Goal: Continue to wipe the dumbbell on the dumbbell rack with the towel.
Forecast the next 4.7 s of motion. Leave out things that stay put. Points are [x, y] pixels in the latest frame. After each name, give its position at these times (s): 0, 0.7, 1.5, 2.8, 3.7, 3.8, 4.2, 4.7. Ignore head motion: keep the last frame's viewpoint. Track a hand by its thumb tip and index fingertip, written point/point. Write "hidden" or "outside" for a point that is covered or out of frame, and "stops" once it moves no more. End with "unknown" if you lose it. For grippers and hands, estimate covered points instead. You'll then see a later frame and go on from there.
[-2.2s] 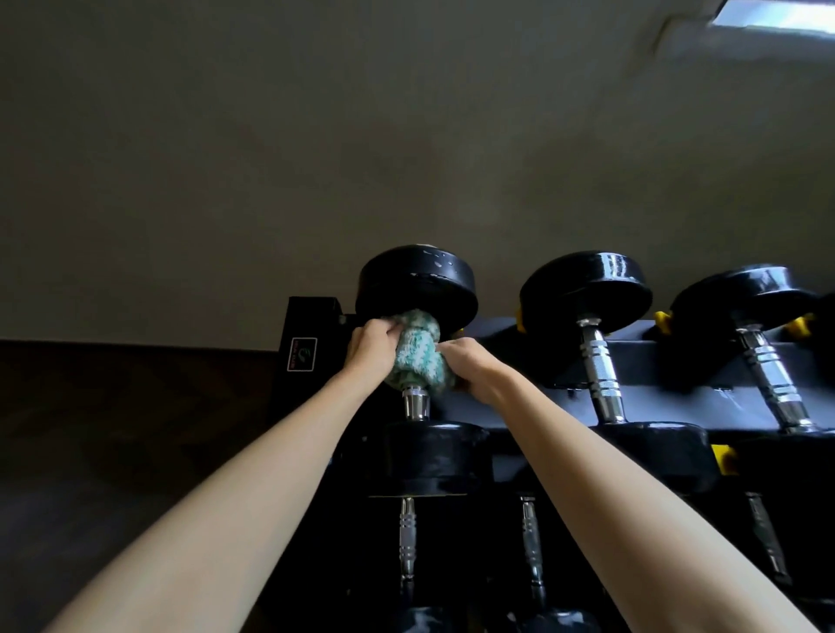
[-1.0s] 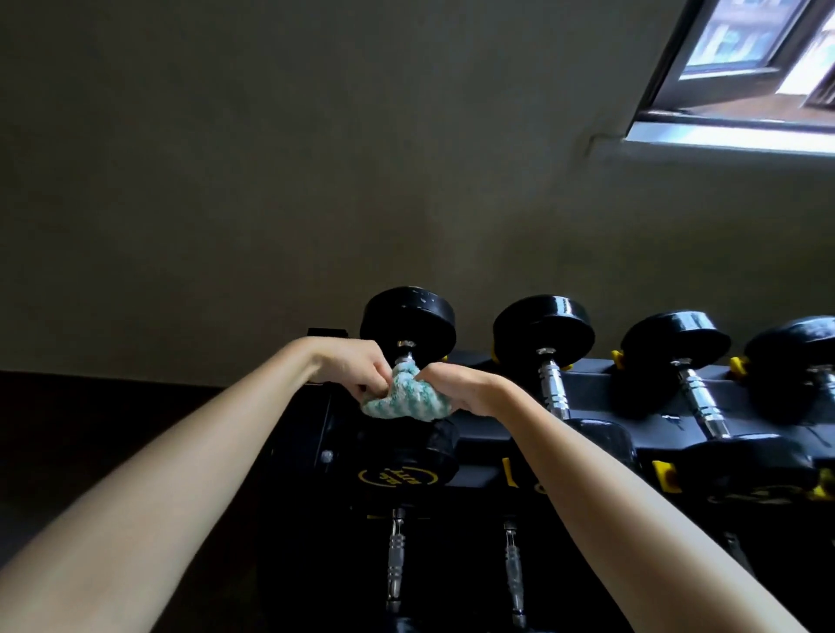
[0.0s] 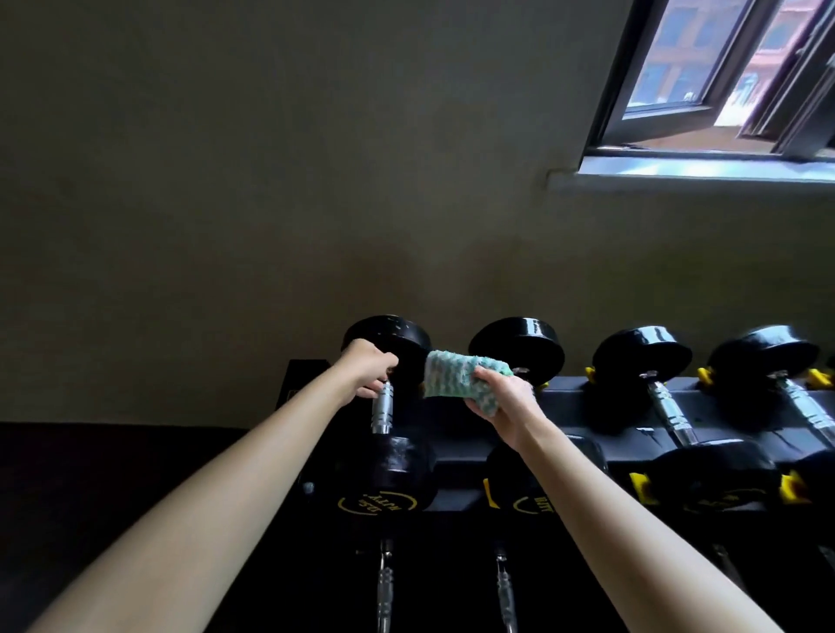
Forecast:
green and white striped towel: [462, 377] [438, 341] [343, 322] [447, 373] [386, 379] [386, 381] [386, 403] [385, 430]
left hand: [395, 357]/[392, 363] [386, 388]/[381, 387] [388, 386]/[382, 389] [379, 372]/[372, 383] [351, 376]/[345, 371] [352, 378]/[349, 374] [357, 413]/[368, 407] [349, 433]/[358, 436]
right hand: [473, 372]/[472, 369] [432, 344]/[434, 341] [349, 330]/[345, 327] [462, 361]/[463, 360] [406, 370]/[416, 372] [401, 375]/[411, 378] [401, 401]/[402, 403] [412, 428]/[417, 435]

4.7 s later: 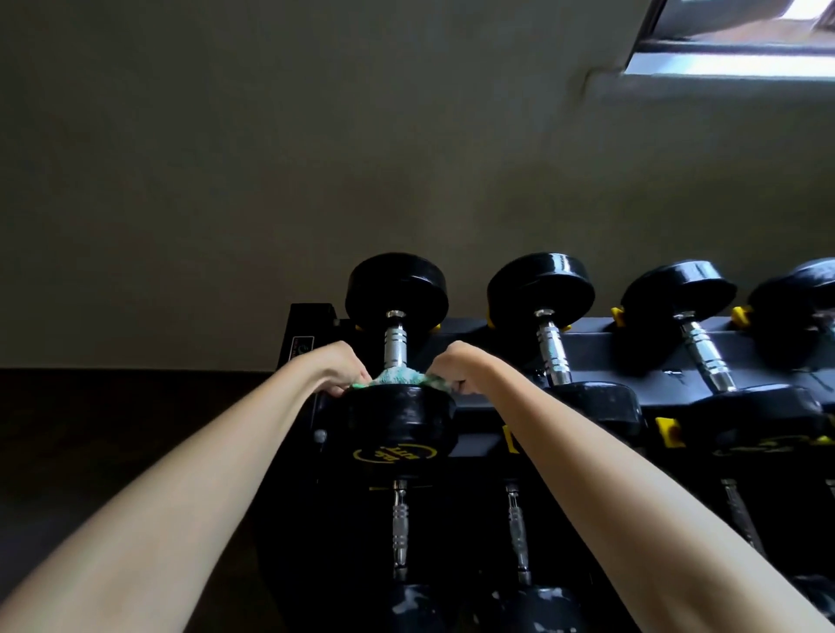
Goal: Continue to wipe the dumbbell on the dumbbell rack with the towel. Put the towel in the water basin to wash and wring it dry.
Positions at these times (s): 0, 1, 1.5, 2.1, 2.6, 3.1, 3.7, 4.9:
green and white striped towel: [399, 378] [587, 457] outside hidden hidden hidden hidden outside
left hand: [361, 383]/[371, 385] [534, 427]/[550, 430] outside unknown
right hand: [429, 376]/[435, 384] [609, 466]/[632, 477] outside unknown

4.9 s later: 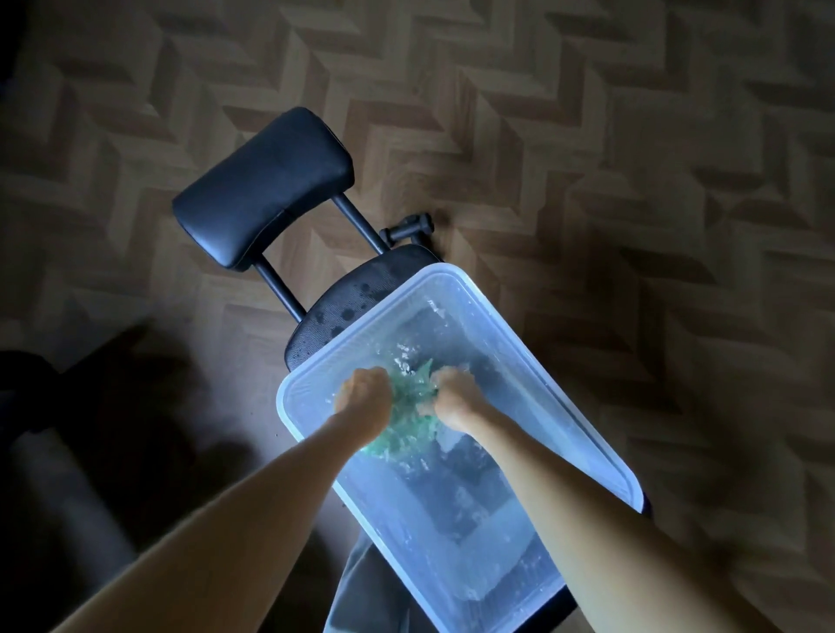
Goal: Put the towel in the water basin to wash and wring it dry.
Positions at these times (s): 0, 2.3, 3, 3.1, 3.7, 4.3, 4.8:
green and white striped towel: [406, 411] [430, 358] [435, 405] [433, 400] [456, 405] [446, 411] [450, 431]
left hand: [367, 385]/[373, 387] [403, 353]/[424, 356] [419, 390]/[438, 398] [417, 383]/[436, 392] [438, 398]/[461, 409] [409, 406]/[408, 400] [424, 396]/[402, 393]
right hand: [426, 400]/[428, 401] [456, 335]/[435, 349] [441, 381]/[427, 392] [445, 370]/[421, 394] [467, 383]/[453, 393] [474, 420]/[458, 426] [449, 400]/[476, 426]

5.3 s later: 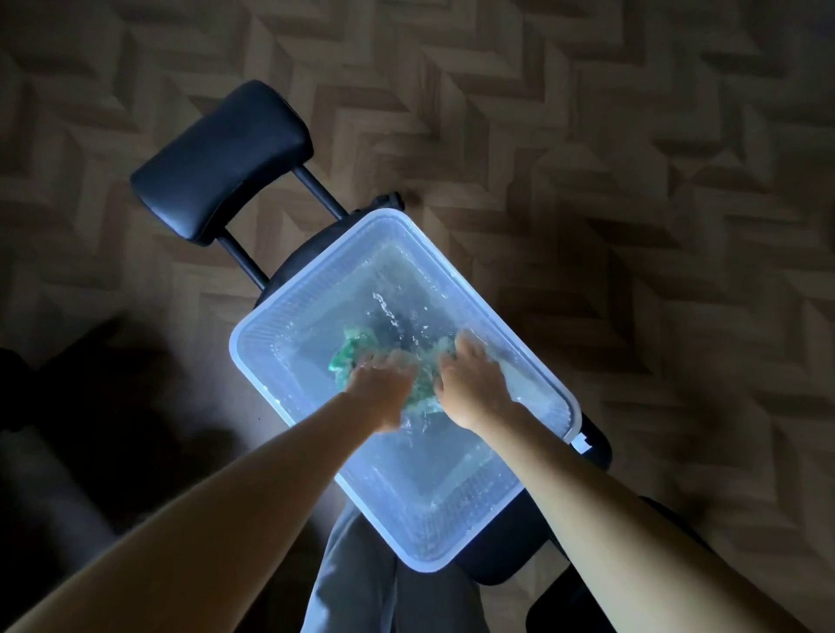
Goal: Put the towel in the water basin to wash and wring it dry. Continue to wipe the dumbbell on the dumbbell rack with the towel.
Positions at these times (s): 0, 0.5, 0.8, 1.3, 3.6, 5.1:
green and white striped towel: [415, 375] [426, 353] [397, 357] [405, 380] [396, 361] hidden
left hand: [394, 407]/[408, 358] [438, 364]/[435, 338] [375, 305]/[384, 320] [376, 331]/[389, 358] [389, 354]/[391, 336] unknown
right hand: [441, 371]/[444, 357] [436, 325]/[412, 345] [405, 318]/[387, 334] [400, 314]/[383, 339] [391, 376]/[391, 371] unknown

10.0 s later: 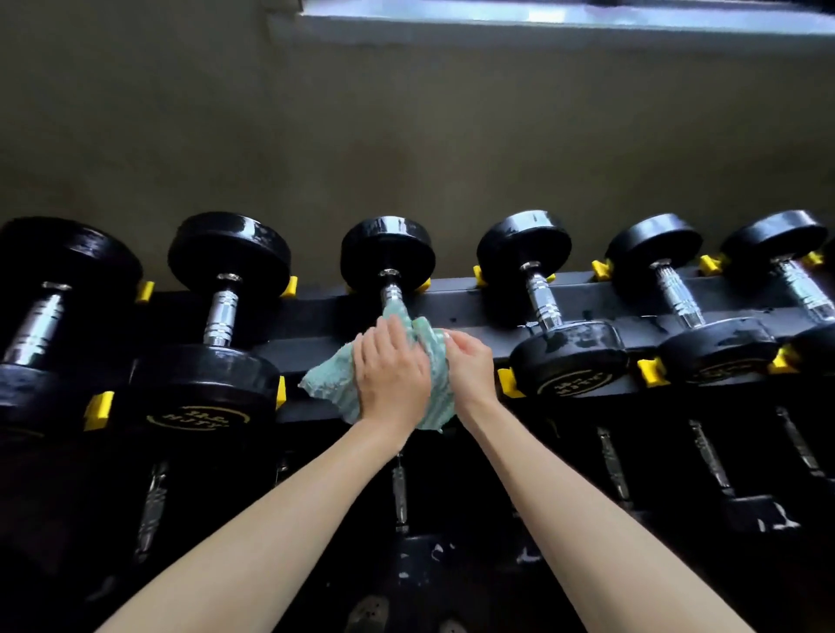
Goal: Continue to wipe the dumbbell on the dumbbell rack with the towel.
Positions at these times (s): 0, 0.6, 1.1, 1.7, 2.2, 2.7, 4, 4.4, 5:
green and white striped towel: [389, 372] [384, 376] [418, 325] [385, 240] [378, 248] [388, 282] [222, 242] [209, 258] [218, 324]
left hand: [409, 344]/[396, 331] [445, 391]/[434, 387] [451, 236]/[424, 253] [369, 216]/[357, 212] [336, 248]/[337, 246] [367, 306]/[368, 314] [161, 239]/[168, 238] [173, 270]/[179, 257] [196, 340]/[219, 343]
right hand: [434, 339]/[419, 345] [457, 408]/[461, 399] [468, 272]/[469, 274] [390, 209]/[383, 228] [359, 213]/[366, 219] [397, 292]/[386, 295] [162, 216]/[180, 214] [193, 216]/[206, 205] [258, 352]/[222, 351]

